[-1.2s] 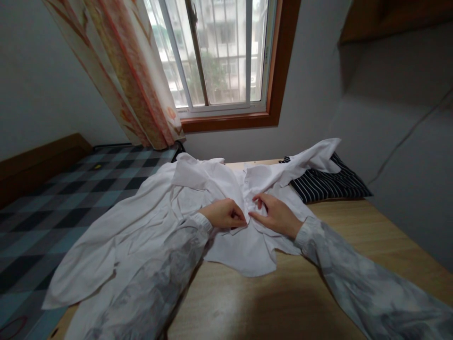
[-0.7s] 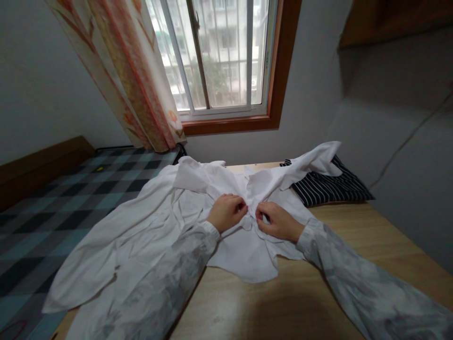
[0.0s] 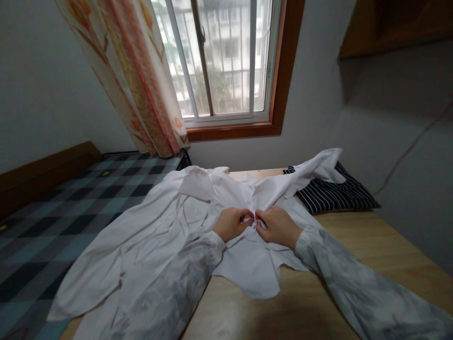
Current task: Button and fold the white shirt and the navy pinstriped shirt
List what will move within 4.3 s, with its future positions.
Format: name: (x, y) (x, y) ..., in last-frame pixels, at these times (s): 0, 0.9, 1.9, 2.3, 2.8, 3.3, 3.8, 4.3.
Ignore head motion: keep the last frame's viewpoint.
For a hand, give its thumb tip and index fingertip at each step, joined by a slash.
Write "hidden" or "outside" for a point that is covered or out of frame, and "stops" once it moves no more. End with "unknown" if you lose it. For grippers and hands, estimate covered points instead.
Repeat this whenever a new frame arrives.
right hand: (259, 224)/(259, 221) (258, 221)/(258, 224) (256, 213)/(258, 215) (258, 210)/(260, 213) (265, 204)/(269, 207) (258, 210)/(259, 213) (258, 209)/(258, 212) (264, 203)/(264, 208)

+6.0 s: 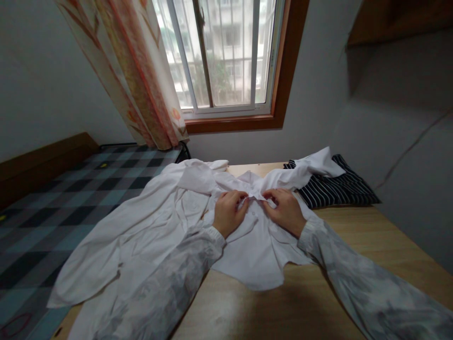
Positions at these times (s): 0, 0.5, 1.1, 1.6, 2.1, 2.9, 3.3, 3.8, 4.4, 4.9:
left hand: (248, 200)/(248, 198) (249, 200)/(249, 199) (250, 202)/(247, 201) (252, 205)/(250, 206) (256, 208)/(255, 207) (255, 202)/(256, 204) (252, 202)/(253, 203) stops
right hand: (263, 201)/(263, 198) (264, 203)/(262, 203) (264, 202)/(260, 200) (264, 195)/(266, 199) (257, 198)/(260, 200) (256, 206)/(254, 203) (254, 205)/(254, 205) stops

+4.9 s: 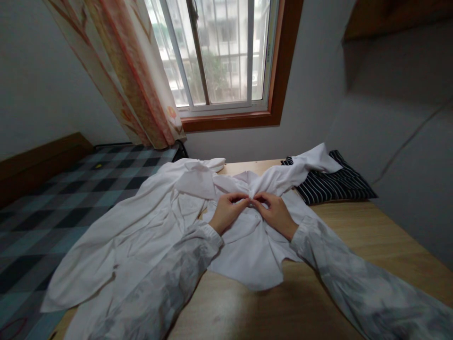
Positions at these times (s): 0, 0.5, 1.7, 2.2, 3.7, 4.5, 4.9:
left hand: (252, 200)/(251, 199) (251, 201)/(251, 199) (253, 201)/(251, 199) (250, 205)/(250, 202) (240, 195)/(241, 186) (247, 200)/(246, 199) (245, 192)/(241, 197)
right hand: (252, 201)/(251, 203) (252, 202)/(251, 205) (253, 199)/(252, 200) (252, 201)/(251, 203) (255, 205)/(249, 190) (259, 199)/(260, 198) (261, 205)/(259, 205)

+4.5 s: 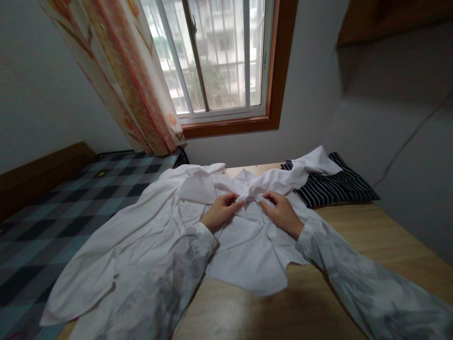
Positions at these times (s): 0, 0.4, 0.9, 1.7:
left hand: (248, 205)/(247, 204) (247, 196)/(243, 201) (249, 208)/(247, 201) (257, 212)/(252, 207)
right hand: (260, 203)/(261, 202) (262, 209)/(261, 209) (257, 206)/(257, 206) (255, 210)/(253, 208)

